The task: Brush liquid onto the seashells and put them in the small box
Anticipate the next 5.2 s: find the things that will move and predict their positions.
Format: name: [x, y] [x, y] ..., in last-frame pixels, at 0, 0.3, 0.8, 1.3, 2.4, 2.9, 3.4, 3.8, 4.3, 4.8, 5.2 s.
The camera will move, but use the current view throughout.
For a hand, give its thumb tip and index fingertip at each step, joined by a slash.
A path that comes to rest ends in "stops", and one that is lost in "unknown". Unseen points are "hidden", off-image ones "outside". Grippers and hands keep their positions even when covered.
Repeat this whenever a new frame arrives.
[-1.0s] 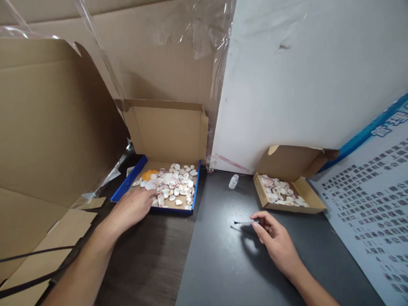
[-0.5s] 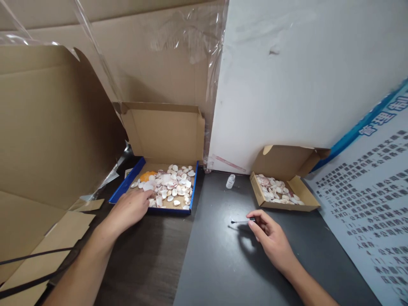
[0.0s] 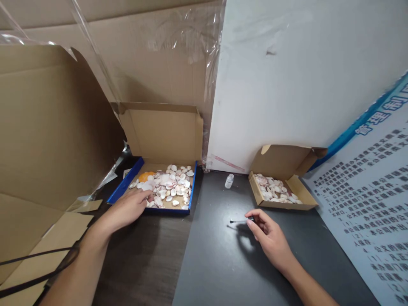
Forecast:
small brush with black cap: [245, 220] [245, 220] [244, 219] [243, 203] [235, 210] [237, 205] [237, 205] [235, 211] [239, 208] stops
white seashell: hidden [152, 195] [168, 190] [226, 206] [221, 205] [221, 206] [223, 209] stops
left hand: [147, 199]/[152, 203] [153, 192]/[155, 196] [167, 188]/[168, 186] [230, 206]/[224, 205] [227, 209]/[222, 212] [227, 210]/[221, 211] [229, 212]/[222, 215] [229, 215]/[222, 217] [229, 214]/[222, 218] [226, 213]/[221, 214] [225, 213]/[222, 214]
right hand: [248, 220]/[246, 220] [247, 220]/[246, 219] [247, 218]/[246, 218] [249, 202]/[246, 201] [238, 209]/[234, 211] [239, 206]/[236, 209] [240, 201]/[238, 207] [238, 205]/[236, 213] [239, 206]/[237, 211] stops

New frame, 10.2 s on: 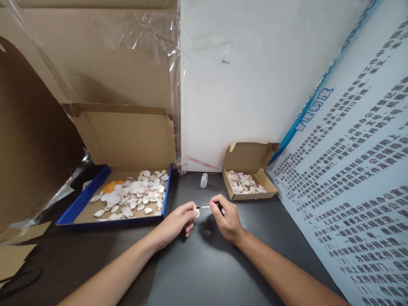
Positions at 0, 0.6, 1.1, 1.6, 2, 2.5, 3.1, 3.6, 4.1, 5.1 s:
white seashell: [196, 212] [195, 208] [194, 207] [194, 207] [193, 207] [193, 207] [194, 209] [195, 210] [202, 206] [198, 203]
left hand: [201, 210]/[194, 217] [198, 208]/[193, 213] [196, 212]/[193, 211] [195, 212]/[194, 212] [194, 211]/[193, 211] [195, 209]/[192, 212] [196, 210]/[193, 213] [196, 211]/[192, 215] [203, 205]/[201, 208] [199, 203]/[197, 205]
right hand: [212, 203]/[210, 208] [209, 205]/[210, 209] [211, 206]/[210, 212] [208, 211]/[207, 216] [207, 211]/[208, 217] [207, 213]/[206, 218] [209, 211]/[208, 217] [208, 212]/[207, 217] [218, 211]/[214, 215] [213, 212]/[211, 217]

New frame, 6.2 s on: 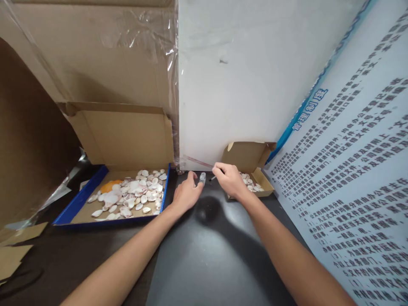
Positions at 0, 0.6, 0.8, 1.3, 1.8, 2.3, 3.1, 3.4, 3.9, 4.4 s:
small brush with black cap: [215, 176] [215, 171] [213, 173] [212, 172] [212, 170] [211, 169] [211, 168] [212, 168] [223, 169] [224, 169]
small clear bottle: [202, 179] [210, 181] [211, 182] [212, 185] [211, 186] [208, 180] stops
left hand: [200, 183]/[198, 180] [212, 183]/[209, 181] [214, 184]/[210, 182] [215, 188]/[211, 182] [214, 187]/[211, 182] [212, 182]/[207, 182] [213, 183]/[208, 183] stops
right hand: [215, 169]/[221, 178] [213, 162]/[219, 171] [210, 165]/[217, 175] [210, 170]/[212, 174] [208, 168]/[210, 171] [210, 166]/[211, 171] [209, 166]/[210, 171] [209, 166]/[210, 171] [222, 161]/[221, 166] [229, 164]/[225, 164]

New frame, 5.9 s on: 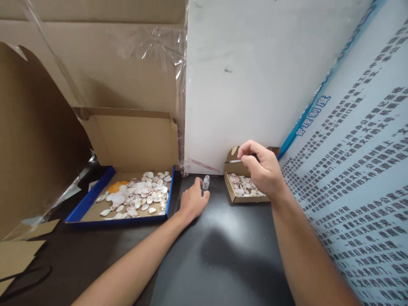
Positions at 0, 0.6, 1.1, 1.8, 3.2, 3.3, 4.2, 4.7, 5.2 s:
small brush with black cap: [241, 160] [225, 204] [214, 216] [218, 212] [217, 214] [214, 217] [216, 216] [218, 213] [216, 215]
left hand: [204, 192]/[204, 187] [204, 213]/[201, 208] [206, 216]/[203, 210] [207, 217]/[200, 210] [207, 217]/[203, 212] [207, 217]/[203, 212] [206, 216]/[205, 211] stops
right hand: [245, 157]/[241, 160] [226, 209]/[224, 205] [214, 216]/[209, 216] [217, 212]/[213, 216] [214, 214]/[211, 220] stops

